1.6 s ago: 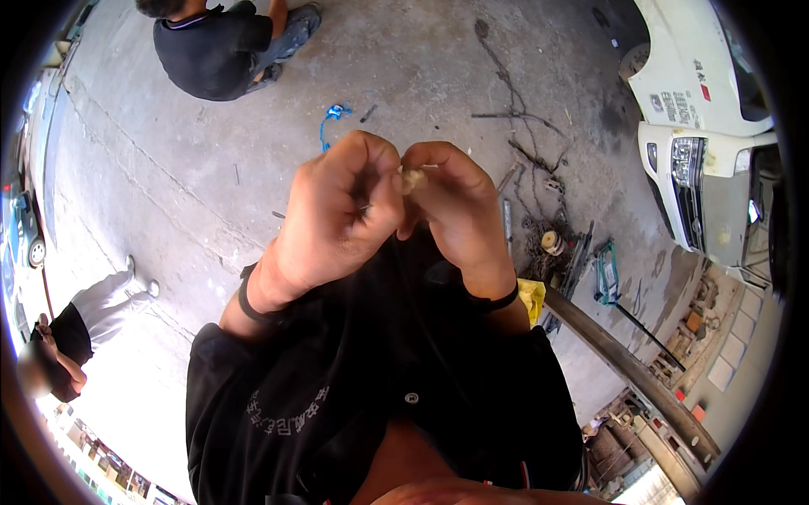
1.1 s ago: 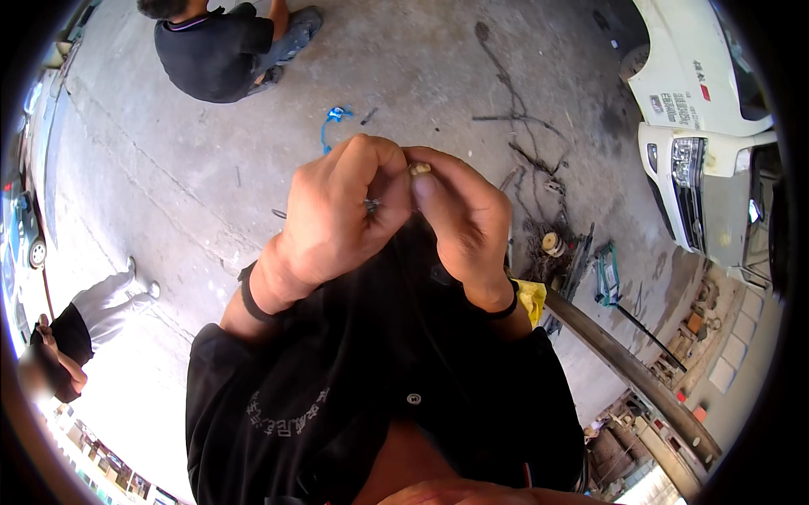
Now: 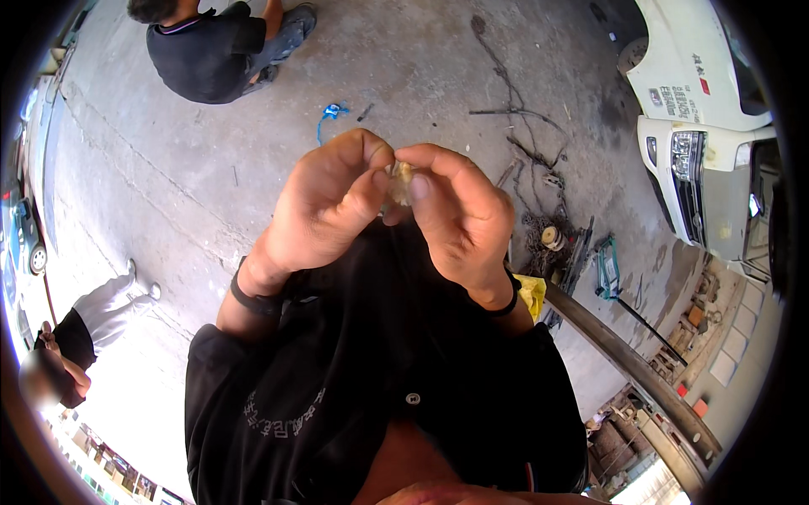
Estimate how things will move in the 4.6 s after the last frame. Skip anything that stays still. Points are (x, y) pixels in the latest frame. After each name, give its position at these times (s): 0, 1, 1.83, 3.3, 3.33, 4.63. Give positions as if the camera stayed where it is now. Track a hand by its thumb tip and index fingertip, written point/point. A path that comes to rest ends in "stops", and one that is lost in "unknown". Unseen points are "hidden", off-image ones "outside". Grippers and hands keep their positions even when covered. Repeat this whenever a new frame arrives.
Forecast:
small pale yellow food morsel: (401, 182) (405, 175) (414, 171) (412, 166) (412, 166) (433, 181)
left hand: (388, 176)/(387, 175) (387, 198)/(375, 167) (397, 178)/(386, 173) (394, 169)/(389, 161) (395, 169)/(389, 162) (399, 198)/(407, 171)
right hand: (412, 180)/(402, 150) (411, 177)/(420, 145) (415, 179)/(423, 150) (413, 175)/(425, 151) (413, 175)/(424, 152) (437, 193)/(449, 155)

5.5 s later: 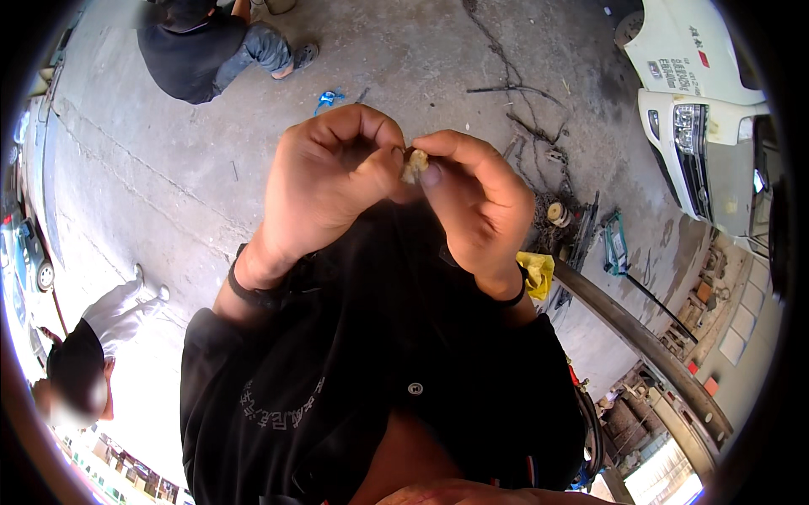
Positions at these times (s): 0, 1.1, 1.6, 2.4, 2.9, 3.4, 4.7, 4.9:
small pale yellow food morsel: (415, 165) (405, 158) (406, 153) hidden hidden hidden (420, 182) (428, 179)
left hand: (394, 159)/(391, 160) (391, 163)/(387, 143) (388, 150)/(388, 137) (435, 471)/(451, 454) (454, 461)/(453, 438) (464, 422)/(467, 399) (391, 169)/(381, 166) (397, 172)/(391, 159)
right hand: (427, 170)/(423, 140) (411, 180)/(421, 148) (410, 167)/(415, 143) (466, 431)/(486, 413) (484, 437)/(495, 423) (475, 385)/(485, 371) (431, 206)/(448, 192) (436, 202)/(452, 188)

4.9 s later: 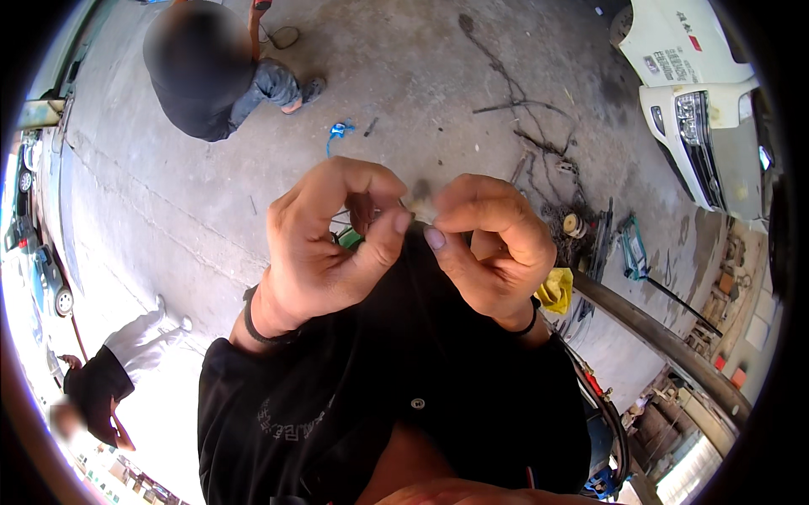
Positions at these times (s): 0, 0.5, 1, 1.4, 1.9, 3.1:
small pale yellow food morsel: (423, 212) (424, 198) (467, 451) hidden hidden hidden
left hand: (396, 208)/(388, 197) (398, 189)/(389, 189) (366, 165)/(366, 191) (349, 173)/(353, 170) (319, 172)/(323, 159) (343, 91)/(345, 96)
right hand: (434, 233)/(445, 219) (434, 220)/(444, 205) (495, 419)/(488, 411) (572, 259)/(531, 263) (600, 177)/(599, 153) (517, 20)/(514, 21)

